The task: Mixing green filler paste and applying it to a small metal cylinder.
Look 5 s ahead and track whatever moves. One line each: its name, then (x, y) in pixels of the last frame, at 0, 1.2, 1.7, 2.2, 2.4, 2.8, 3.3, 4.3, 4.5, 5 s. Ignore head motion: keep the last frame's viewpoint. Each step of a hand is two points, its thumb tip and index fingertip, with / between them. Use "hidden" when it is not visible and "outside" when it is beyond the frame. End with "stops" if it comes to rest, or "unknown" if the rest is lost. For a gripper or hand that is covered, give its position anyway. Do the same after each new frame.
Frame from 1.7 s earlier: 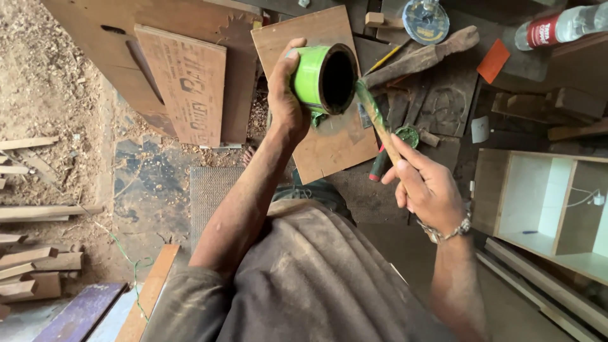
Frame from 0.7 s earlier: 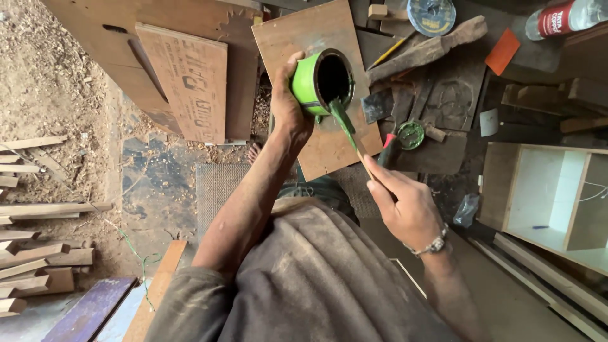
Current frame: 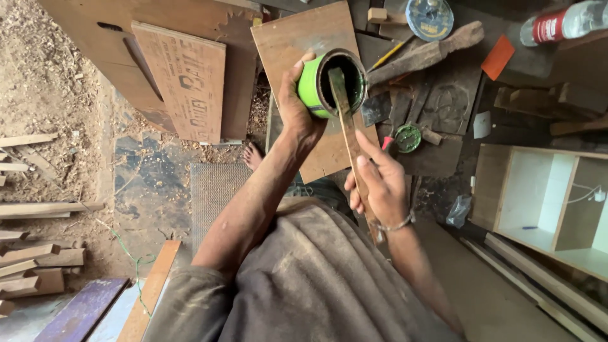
green tin can: (331, 84) (327, 73) (328, 77) (326, 74) (324, 73) (334, 78) (337, 78) (368, 123) (367, 122) (399, 135)
flat wooden stirring stick: (354, 152) (382, 172) (355, 152) (367, 128) (375, 156) (393, 149) (404, 195) (456, 229) (511, 166) (476, 133)
left hand: (298, 65)/(314, 54) (289, 60)/(306, 49) (290, 61)/(303, 49) (292, 59)/(305, 48) (289, 60)/(299, 49) (299, 62)/(316, 51) (299, 62)/(316, 50) (357, 87)/(376, 84) (351, 86)/(374, 88) (388, 99)/(410, 100)
right hand: (360, 161)/(357, 133) (396, 173)/(374, 154) (355, 160)/(361, 128) (361, 142)/(383, 105) (371, 174)/(382, 133) (405, 149)/(377, 130) (415, 187)/(385, 172) (444, 218)/(401, 212) (507, 196)/(462, 184) (449, 162)/(472, 136)

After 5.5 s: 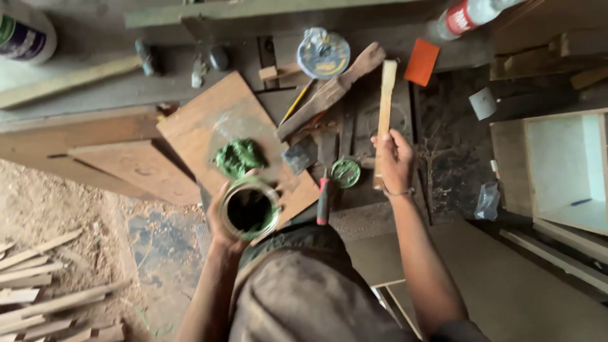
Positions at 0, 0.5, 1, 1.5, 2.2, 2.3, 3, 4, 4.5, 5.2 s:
green tin can: (250, 208) (226, 217) (207, 230) (213, 223) (240, 200) (257, 193) (267, 183) (249, 189) (194, 184) (120, 92)
flat wooden stirring stick: (384, 123) (359, 84) stops
round metal can lid: (346, 173) (346, 173) (346, 173) (337, 168) (339, 160) (308, 164) (259, 197) (250, 196) (185, 185) (115, 91)
left hand: (226, 183)/(258, 170) (200, 195)/(235, 177) (176, 215)/(206, 191) (175, 212)/(204, 189) (194, 195)/(219, 181) (207, 189)/(233, 175) (210, 191)/(231, 177) (225, 238)/(183, 187) (158, 208)/(140, 178) (77, 79)/(67, 75)
right hand: (381, 138)/(377, 133) (364, 91)/(366, 85) (344, 118)/(345, 118) (325, 187)/(342, 146) (326, 173)/(352, 131) (298, 192)/(317, 128) (242, 252)/(240, 196) (228, 201)/(248, 149) (191, 189)/(209, 136) (249, 223)/(277, 174)

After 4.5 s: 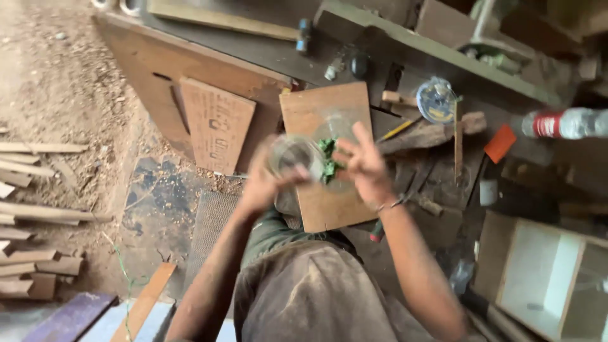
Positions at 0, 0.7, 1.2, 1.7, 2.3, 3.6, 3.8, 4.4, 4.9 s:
green tin can: (295, 160) (256, 33) (254, 21) (278, 31) stops
round metal can lid: (295, 158) (255, 33) (254, 19) (278, 26) stops
flat metal scraper plate: (376, 169) (376, 169) (376, 169) (376, 169) (384, 171) (387, 225) (324, 215) (340, 206) (403, 216)
left hand: (304, 174)/(283, 137) (250, 19)/(239, 10) (236, 9)/(233, 6) (226, 52)/(204, 37) (263, 189)/(251, 178) (389, 212)/(384, 220) (313, 204)/(316, 207) (329, 196)/(331, 199) (406, 211)/(400, 226)
right hand: (343, 171)/(354, 127) (319, 214)/(365, 182) (316, 210)/(360, 176) (369, 202)/(373, 201) (391, 183)/(401, 160) (429, 227)/(442, 213) (385, 190)/(376, 174) (380, 216)/(368, 201) (428, 218)/(419, 220)

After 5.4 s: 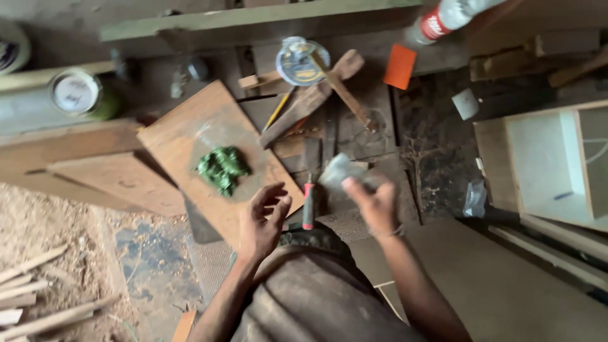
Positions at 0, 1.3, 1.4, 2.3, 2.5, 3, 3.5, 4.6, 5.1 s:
flat metal scraper plate: (342, 175) (341, 172) (342, 168) (323, 164) (328, 165) (338, 169) (417, 189) (479, 137) (542, 111)
plastic water bottle with red label: (451, 16) (451, 16) (451, 16) (451, 16) (451, 16) (451, 16) (451, 16) outside outside
left hand: (290, 200)/(287, 191) (287, 221)/(288, 222) (276, 225)/(276, 228) (204, 243)/(210, 249) (230, 216)/(232, 218) (247, 181)/(247, 171) (376, 174)/(395, 173) (483, 32)/outside outside
right hand: (348, 182)/(349, 183) (338, 176)/(345, 170) (339, 171)/(345, 166) (328, 165)/(331, 165) (332, 169)/(331, 160) (347, 170)/(356, 172) (432, 189)/(423, 192) (492, 142)/(486, 141) (554, 114)/(545, 119)

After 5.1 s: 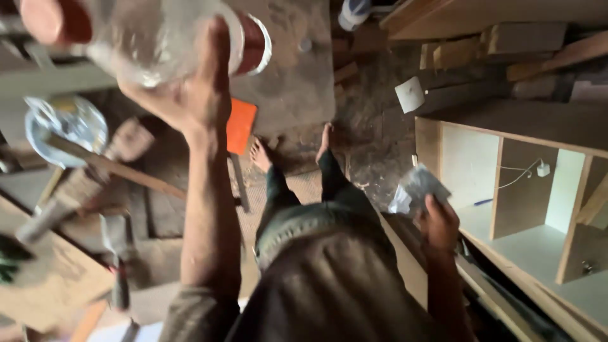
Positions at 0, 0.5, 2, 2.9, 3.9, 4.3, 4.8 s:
flat metal scraper plate: (424, 188) (448, 154) (144, 315) outside outside (95, 276) (110, 276)
plastic water bottle with red label: (161, 40) (247, 72) (182, 76) stops
small metal cylinder container: hidden hidden hidden (42, 326) outside outside outside
left hand: (227, 39)/(177, 17) (282, 68)/(232, 69) outside (19, 294)/(34, 282) outside outside outside
right hand: (430, 198)/(426, 198) (458, 164)/(455, 163) (156, 317)/(168, 309) (15, 305)/(33, 308) outside (96, 290)/(107, 290) (133, 277)/(148, 291)

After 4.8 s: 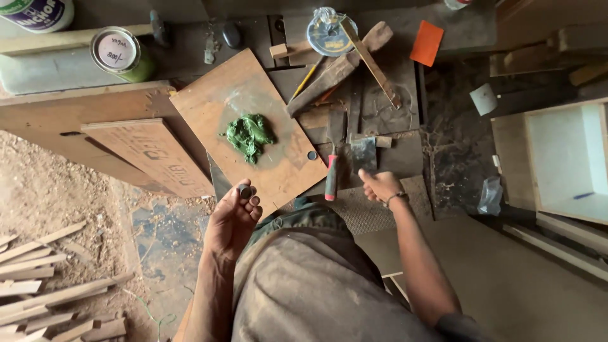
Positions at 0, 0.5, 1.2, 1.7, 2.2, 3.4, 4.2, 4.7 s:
small metal cylinder container: (244, 192) (233, 207) (180, 194) (171, 172) (190, 186) (184, 185) stops
yellow pencil-like tool: (305, 82) (304, 76) hidden hidden (224, 189) (218, 184) (205, 189) (208, 182)
left hand: (234, 193)/(247, 182) (223, 210)/(233, 201) (164, 196)/(178, 187) (152, 184)/(167, 165) (177, 192)/(187, 175) (176, 194)/(173, 176) (167, 192)/(173, 171) (170, 190)/(173, 171)
right hand: (362, 170)/(368, 187) (292, 111)/(292, 91) (276, 81)/(275, 82) (281, 159)/(283, 169) (227, 201)/(196, 188) (228, 193)/(209, 174) (210, 197)/(198, 180) (210, 189)/(196, 173)

